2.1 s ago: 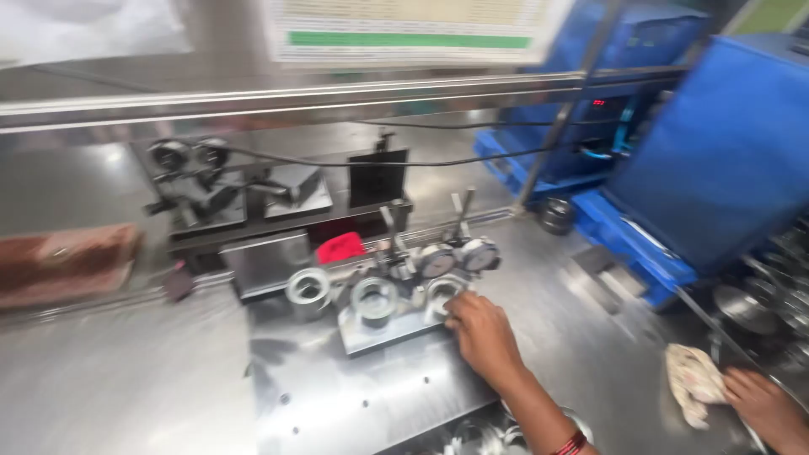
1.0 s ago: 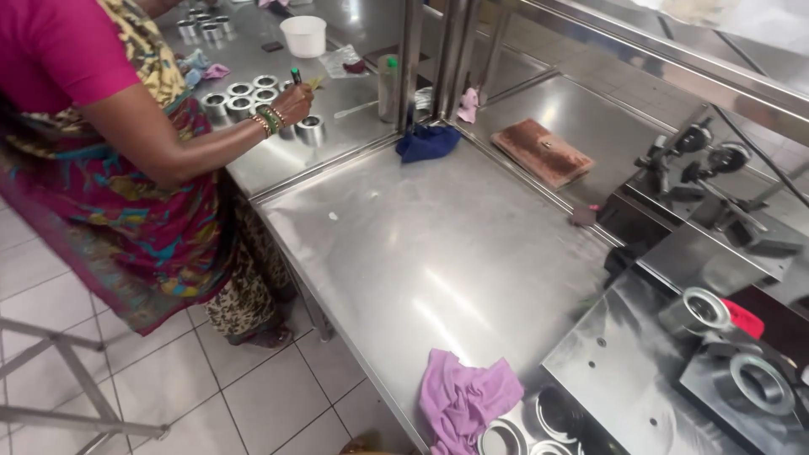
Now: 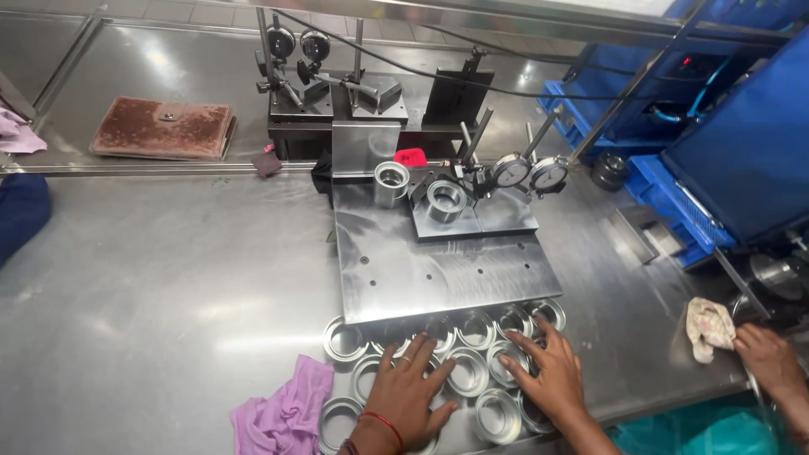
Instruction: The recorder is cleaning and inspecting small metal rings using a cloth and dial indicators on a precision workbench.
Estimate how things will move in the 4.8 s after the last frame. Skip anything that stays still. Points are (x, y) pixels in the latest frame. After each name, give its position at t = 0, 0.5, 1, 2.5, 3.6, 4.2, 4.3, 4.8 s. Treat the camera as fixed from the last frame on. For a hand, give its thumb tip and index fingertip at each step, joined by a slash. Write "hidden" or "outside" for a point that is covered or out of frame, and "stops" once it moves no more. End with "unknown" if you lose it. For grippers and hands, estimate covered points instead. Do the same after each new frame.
purple cloth: (284, 411) (284, 411) (146, 433) (269, 393) outside (261, 434) (287, 398) (322, 406)
metal ring: (341, 426) (341, 426) (341, 426) (212, 449) (221, 431) (163, 442) (156, 444) outside
metal ring: (372, 378) (372, 378) (372, 378) (372, 378) (372, 378) (372, 378) (372, 378) (190, 409)
left hand: (454, 408)/(451, 358) (358, 406)/(358, 368) (187, 425)/(176, 384) outside outside/(258, 441) (207, 408)/(219, 359) (215, 435)/(186, 379) (229, 425)/(229, 412)
right hand: (503, 361)/(508, 334) (424, 366)/(436, 344) (387, 397)/(392, 356) (325, 382)/(295, 363) (319, 432)/(309, 388) (293, 429)/(279, 380) (315, 411)/(304, 348) (349, 398)/(322, 380)

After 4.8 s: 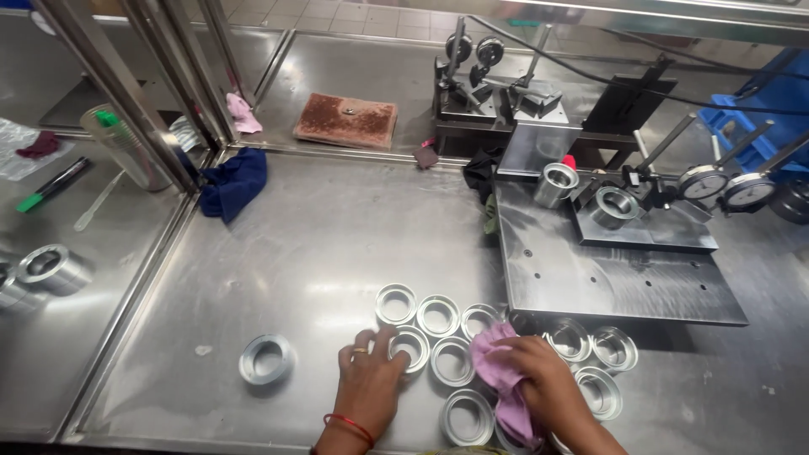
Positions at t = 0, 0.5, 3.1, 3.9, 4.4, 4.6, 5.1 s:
purple cloth: (503, 377) (502, 394) (485, 362) (551, 388) (486, 376) (481, 377) (497, 364)
metal ring: (406, 349) (479, 384) hidden (305, 334) stops
metal ring: (396, 305) (396, 305) hidden (497, 348) (386, 372) (338, 364) (341, 365)
metal ring: (437, 316) (437, 316) (437, 316) (437, 316) (437, 316) (437, 316) (452, 352)
left hand: (405, 377)/(406, 365) (478, 430)/(471, 409) unknown
right hand: (510, 379)/(487, 357) (474, 379)/(454, 350) (471, 395)/(456, 360) (531, 400)/(524, 354) (491, 386)/(491, 333) (489, 405)/(473, 350) (518, 391)/(503, 336)

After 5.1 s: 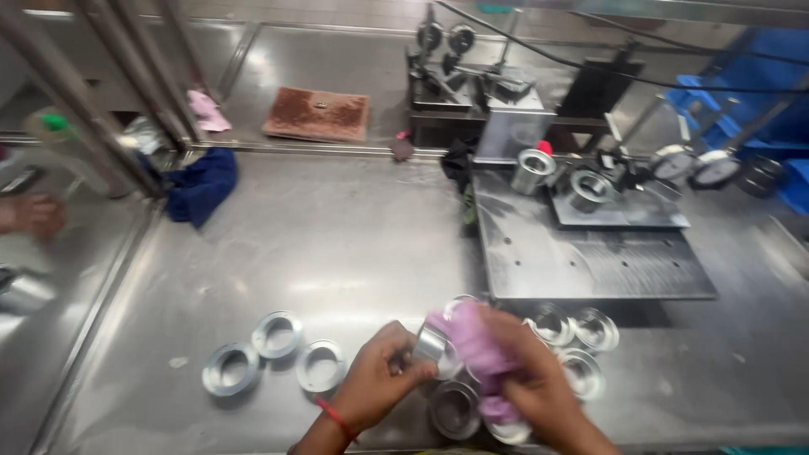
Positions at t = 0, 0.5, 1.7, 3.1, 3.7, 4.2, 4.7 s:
purple cloth: (478, 351) (459, 379) (495, 368) (523, 422) (496, 388) (490, 363) (478, 367)
metal ring: (432, 343) (440, 372) (390, 346) (347, 328) stops
metal ring: (434, 350) (434, 350) (434, 350) (483, 363) (417, 367) (388, 379) (358, 392)
metal ring: (454, 409) (454, 409) (454, 409) (454, 409) (454, 409) (459, 397) (464, 384)
left hand: (434, 369)/(430, 355) (469, 405)/(472, 358) (421, 356)/(396, 312) (476, 409)/(480, 389) (431, 365)/(426, 332) unknown
right hand: (500, 377)/(482, 323) (463, 381)/(436, 347) (487, 366)/(494, 320) (501, 392)/(480, 361) (492, 394)/(478, 357) (492, 385)/(491, 370) (481, 399)/(464, 373)

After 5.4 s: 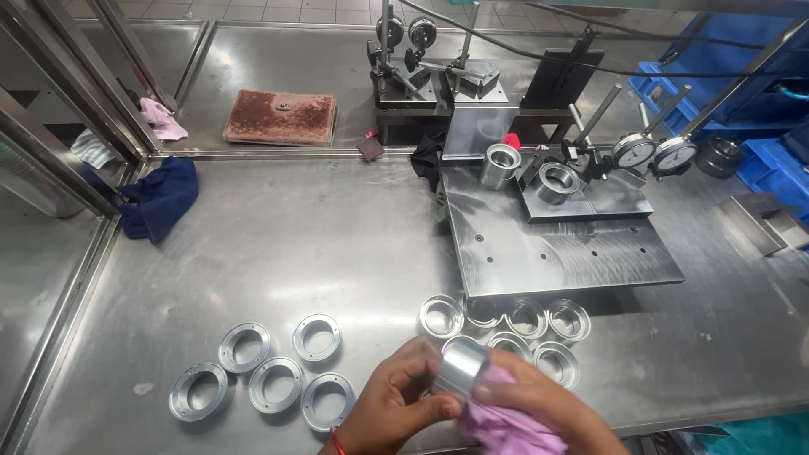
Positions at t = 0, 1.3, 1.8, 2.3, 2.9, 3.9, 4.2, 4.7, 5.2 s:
purple cloth: (506, 420) (474, 353) (463, 371) (537, 408) (497, 387) (496, 378) (531, 435) (519, 395) (514, 386)
metal ring: (461, 368) (367, 328) stops
metal ring: (440, 316) (447, 360) (450, 379) (489, 357) (376, 370) (379, 379) stops
metal ring: (458, 354) (458, 354) (458, 354) (458, 354) (458, 354) (483, 380) (499, 368) (480, 352) (413, 312)
left hand: (457, 406)/(454, 391) (454, 376)/(444, 366) (475, 413)/(477, 373) (454, 370)/(475, 342) (422, 404)/(422, 355) (504, 415)/(507, 389) (496, 408)/(494, 394) (469, 331)/(488, 309) (449, 349)/(474, 321)
right hand: (479, 383)/(453, 362) (499, 371)/(486, 331) (456, 390)/(445, 358) (519, 405)/(506, 355) (495, 404)/(486, 361) (505, 396)/(479, 353) (510, 384)/(488, 363) (497, 403)/(507, 360) (514, 391)/(506, 357)

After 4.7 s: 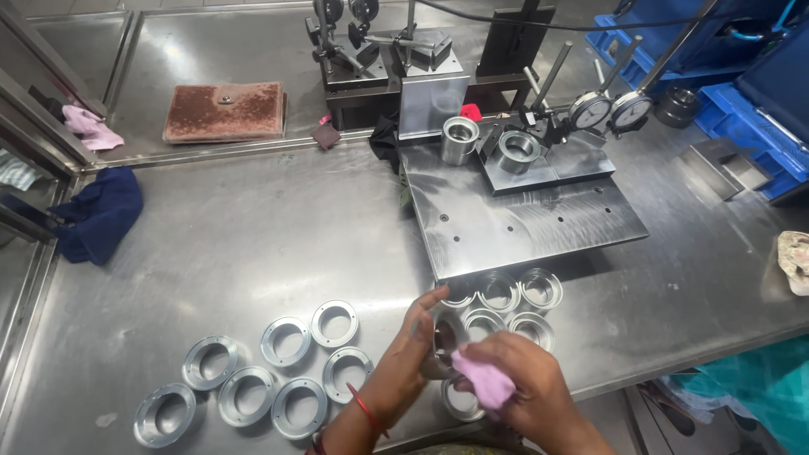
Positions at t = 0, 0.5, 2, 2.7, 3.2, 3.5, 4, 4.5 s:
purple cloth: (484, 379) (485, 367) (517, 408) (488, 351) (510, 365) (483, 373) (491, 395) (574, 391)
metal ring: (442, 341) (375, 309) stops
metal ring: (456, 294) (450, 302) (475, 342) (374, 352) (389, 357) stops
metal ring: (463, 397) (463, 397) (463, 397) (463, 397) (440, 379) (476, 385) (495, 371) (557, 351)
left hand: (426, 323)/(449, 295) (418, 338)/(440, 307) (441, 360)/(462, 319) (417, 387)/(430, 361) (452, 395)/(439, 388) (473, 413)/(473, 383) (493, 412)/(486, 396) (523, 357)/(525, 295)
right hand: (464, 390)/(470, 346) (485, 372)/(475, 339) (505, 391)/(494, 341) (490, 380)/(481, 316) (527, 362)/(504, 335) (473, 379)/(450, 351) (493, 373)/(476, 343) (571, 384)/(565, 341)

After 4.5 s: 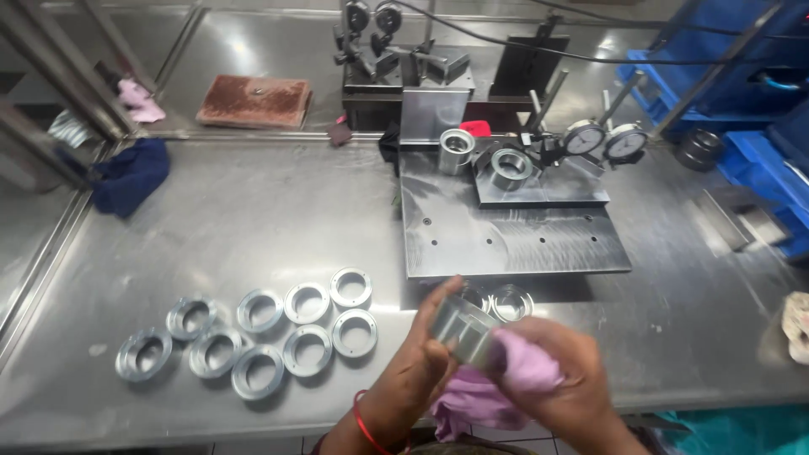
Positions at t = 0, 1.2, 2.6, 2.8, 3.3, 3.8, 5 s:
purple cloth: (496, 385) (528, 355) (537, 374) (490, 372) (515, 349) (492, 365) (571, 397)
metal ring: (464, 332) (345, 391) stops
metal ring: hidden (421, 336) (495, 320) (446, 324) (390, 308) stops
metal ring: (458, 391) (458, 391) (458, 391) (458, 391) (458, 391) (476, 373) (517, 346)
left hand: (438, 336)/(466, 288) (425, 354)/(426, 347) (469, 335)/(477, 284) (450, 317)/(456, 289) (418, 386)/(446, 371) (504, 401)/(498, 380) (513, 355)/(517, 301)
right hand: (494, 378)/(497, 337) (527, 354)/(509, 336) (522, 372)/(515, 333) (494, 372)/(487, 340) (528, 377)/(512, 329) (501, 371)/(484, 333) (554, 404)/(549, 360)

